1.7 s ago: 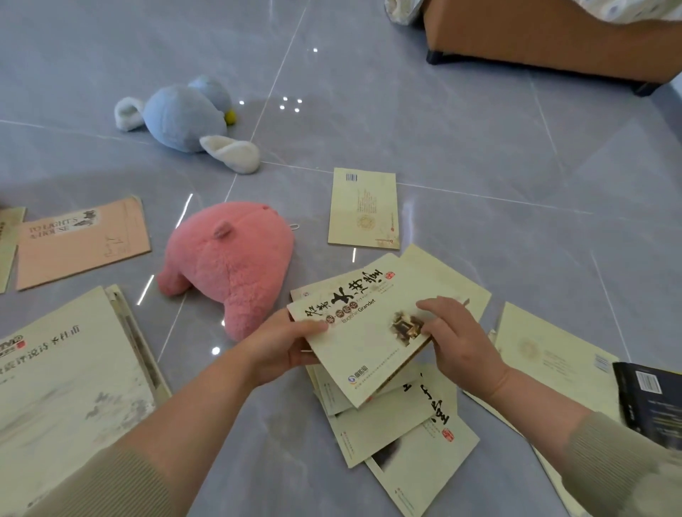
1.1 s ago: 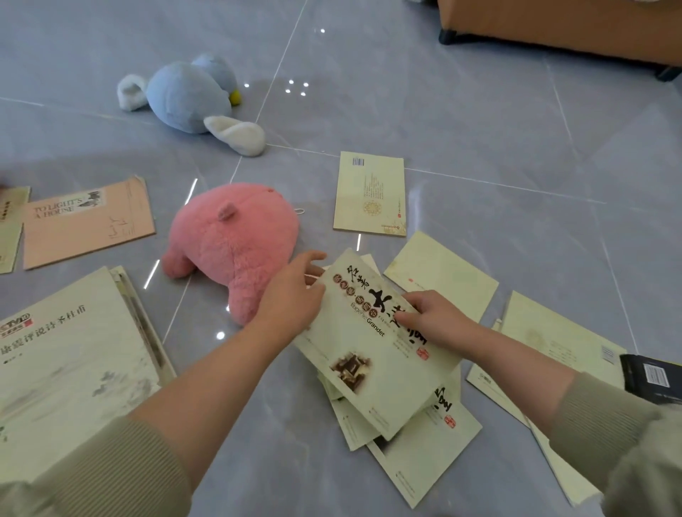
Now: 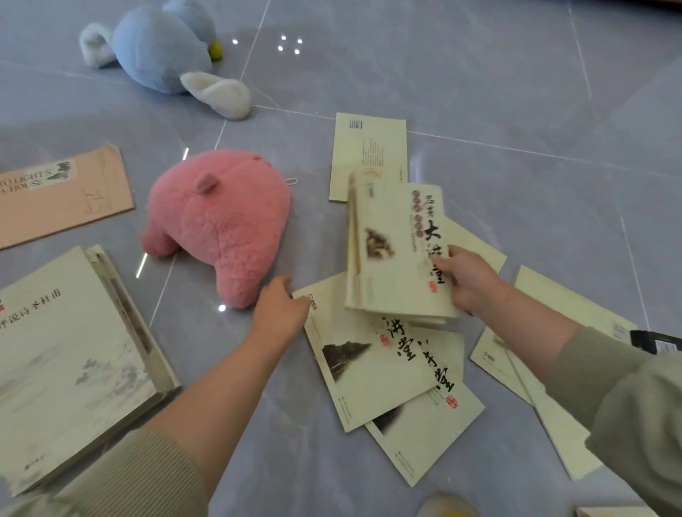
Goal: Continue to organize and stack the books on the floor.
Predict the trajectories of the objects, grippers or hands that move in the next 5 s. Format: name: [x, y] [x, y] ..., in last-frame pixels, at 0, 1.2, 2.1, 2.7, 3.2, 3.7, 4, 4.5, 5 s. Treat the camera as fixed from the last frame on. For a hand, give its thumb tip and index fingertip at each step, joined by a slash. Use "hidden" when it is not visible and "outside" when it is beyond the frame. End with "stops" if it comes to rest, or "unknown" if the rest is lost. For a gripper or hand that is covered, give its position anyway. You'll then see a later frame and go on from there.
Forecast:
cream Grandet book with brown illustration: [405, 248] [324, 337] [322, 336] [332, 256] hidden hidden hidden hidden hidden
cream book with mountain illustration: [362, 355] [323, 420] [335, 420] hidden hidden hidden hidden hidden hidden
cream book with dark smudge illustration: [424, 424] [415, 398] [451, 315] [349, 353] [355, 266] [363, 283] [357, 273] [355, 260] [359, 281]
left hand: [302, 299]/[286, 276] [289, 322]/[290, 307] [286, 319]/[288, 315] [328, 324]/[320, 301] [343, 286]/[331, 244] [321, 224]/[320, 258] [309, 227]/[317, 244] [347, 273]/[313, 237] [321, 267]/[313, 268]
right hand: [428, 261]/[424, 254] [423, 340]/[421, 317] [480, 281]/[488, 287] [370, 316]/[383, 281] [379, 270]/[388, 234] [417, 231]/[406, 246] [397, 240]/[393, 232] [376, 268]/[386, 239] [382, 257]/[390, 257]

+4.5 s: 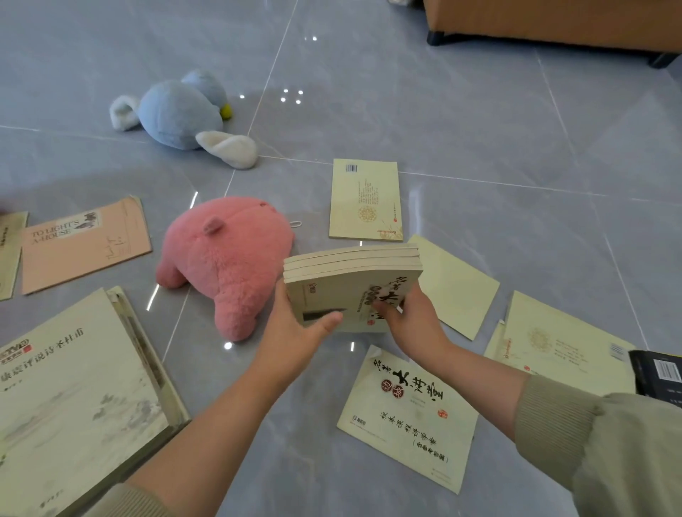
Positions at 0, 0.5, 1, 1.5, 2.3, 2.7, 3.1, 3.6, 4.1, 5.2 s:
cream book with dark smudge illustration: [352, 292] [358, 312] [364, 337] [364, 337] [364, 337] [364, 337] [364, 337] [364, 337] [321, 384] hidden
cream book with black ink splash: [565, 346] [565, 346] [565, 346] [571, 350] [524, 271] [466, 368] [469, 357] [382, 350] [373, 342] [296, 310]
left hand: [346, 304]/[314, 272] [323, 300]/[315, 301] [354, 315]/[347, 314] [417, 354]/[428, 339] [419, 339]/[436, 324] [395, 335]/[385, 309] [408, 322]/[423, 312] [321, 320]/[336, 299] [324, 332]/[331, 321] [367, 353]/[376, 324]
right hand: [374, 299]/[382, 272] [379, 288]/[387, 288] [426, 332]/[424, 312] [522, 341]/[549, 305] [538, 276]/[527, 254] [470, 321]/[492, 309] [468, 308]/[493, 330] [412, 320]/[423, 331] [390, 324]/[397, 324] [420, 387]/[441, 380]

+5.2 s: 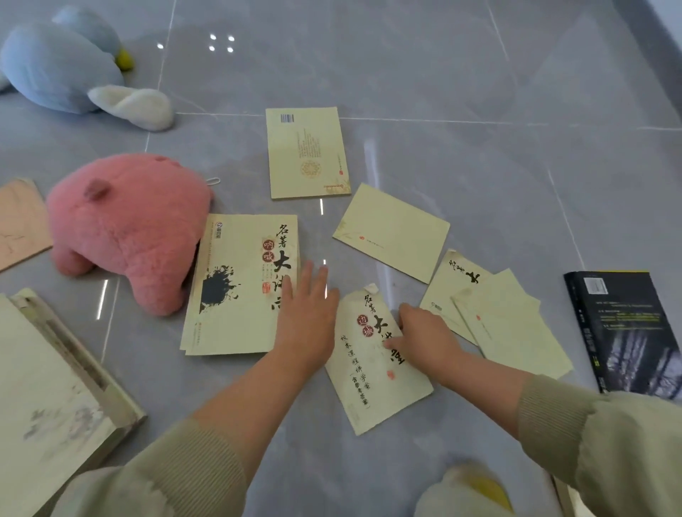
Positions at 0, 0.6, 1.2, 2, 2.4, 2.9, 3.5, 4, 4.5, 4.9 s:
thin cream study booklet: [375, 359] [368, 298] [348, 284] [348, 284] [348, 284] [348, 284] hidden hidden hidden hidden
thin cream study booklet: [391, 231] [389, 224] [426, 212] [383, 291] [380, 299] [375, 299] stops
thin cream study booklet: [453, 290] [453, 290] [453, 290] [453, 290] [453, 290] [453, 290] [486, 337] [452, 264] [383, 300] [378, 299]
left hand: [326, 313]/[333, 282] [359, 326]/[360, 258] [355, 294]/[351, 250] [328, 333]/[337, 292] [341, 324]/[332, 289] [381, 353]/[344, 288] [373, 352]/[347, 285] [372, 350]/[350, 285] [377, 342]/[344, 274] [377, 343]/[349, 280]
right hand: [382, 337]/[402, 327] [395, 236]/[416, 201] [450, 235]/[441, 219] [373, 303]/[356, 271] [389, 293]/[389, 271] [412, 297]/[404, 267] [448, 303]/[441, 299] [471, 221]/[466, 216] [404, 247]/[393, 245] [454, 275]/[448, 255]

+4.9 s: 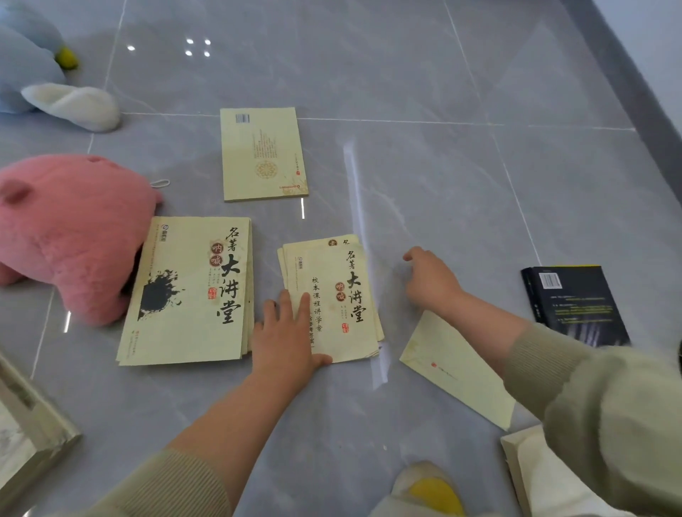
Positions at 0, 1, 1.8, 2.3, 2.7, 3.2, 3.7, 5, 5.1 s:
thin cream study booklet: [460, 368] [417, 317] [341, 321] [338, 254] [342, 255] [340, 269] [343, 281] stops
cream book with teahouse illustration: [263, 152] [263, 152] [263, 152] [263, 152] [263, 152] [263, 152] [263, 152] [320, 156] [322, 162]
left hand: [333, 350]/[304, 285] [327, 340]/[307, 287] [321, 315]/[323, 301] [332, 268]/[325, 236] [334, 279]/[332, 242] [314, 263]/[293, 225] [316, 296]/[305, 246] [321, 279]/[301, 236] [308, 254]/[291, 227]
right hand: [411, 277]/[407, 257] [372, 234]/[379, 220] [364, 306]/[369, 298] [351, 269]/[355, 251] [348, 275]/[346, 254] [355, 261]/[363, 243] [333, 216]/[337, 190] [354, 178]/[356, 177] [356, 175]/[353, 173]

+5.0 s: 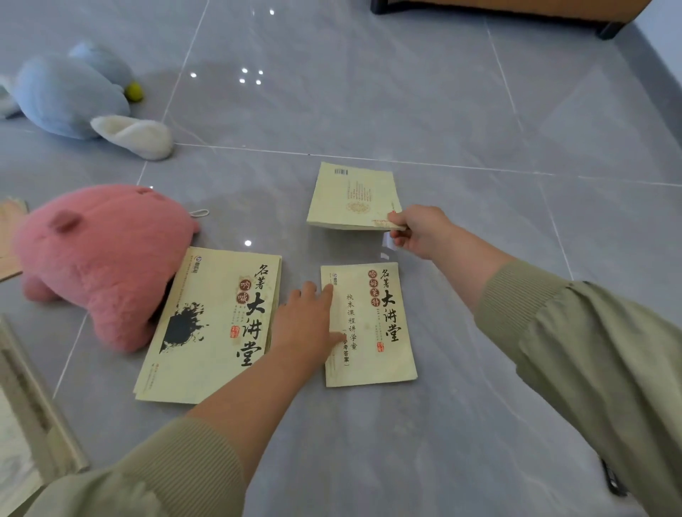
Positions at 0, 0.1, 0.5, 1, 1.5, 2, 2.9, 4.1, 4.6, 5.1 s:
cream book with teahouse illustration: [355, 198] [356, 205] [340, 245] [350, 302] [220, 328] [237, 337] [203, 317] [219, 324] [239, 343] [235, 344]
left hand: [345, 325]/[329, 278] [334, 299]/[320, 269] [309, 293]/[312, 276] [298, 293]/[299, 254] [188, 319]/[176, 294] [224, 342]/[219, 339] [182, 346]/[167, 250] [205, 329]/[201, 300] [224, 327]/[207, 334] [306, 334]/[310, 293]
right hand: [389, 222]/[390, 222] [391, 221]/[387, 218] [393, 270]/[388, 259] [396, 279]/[400, 240] [270, 339]/[262, 329] [267, 355]/[276, 343] [245, 350]/[254, 274] [259, 319]/[276, 291] [267, 331]/[285, 327] [362, 286]/[358, 289]

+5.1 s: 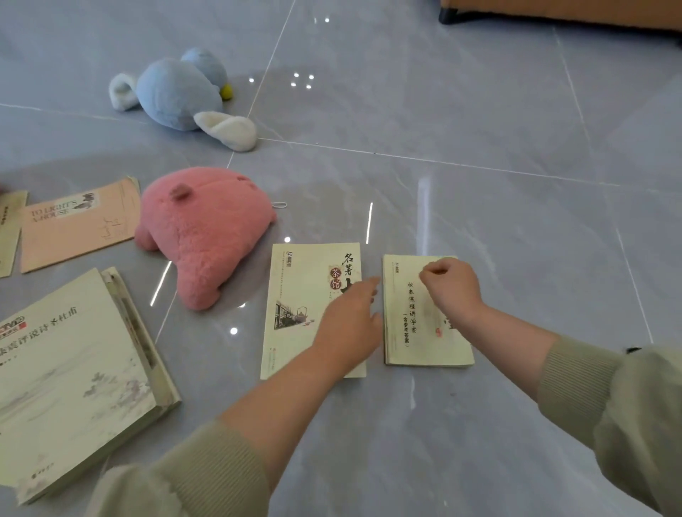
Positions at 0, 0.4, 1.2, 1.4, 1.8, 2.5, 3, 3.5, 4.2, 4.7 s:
thin cream study booklet: [426, 311] [427, 310] [411, 278] [378, 280] [313, 306] [317, 313] [289, 316] stops
left hand: [375, 310]/[380, 274] [406, 324]/[388, 308] [362, 283]/[381, 284] [329, 289]/[352, 286] [265, 315]/[269, 321] [272, 313]/[268, 300] [407, 302]/[418, 300] [523, 402]/[538, 381] outside outside
right hand: [426, 274]/[421, 277] [461, 319]/[449, 322] [432, 287]/[424, 296] [411, 284]/[403, 291] [351, 312]/[356, 321] [346, 315]/[359, 326] [463, 310]/[460, 325] [597, 435]/[593, 424] outside outside

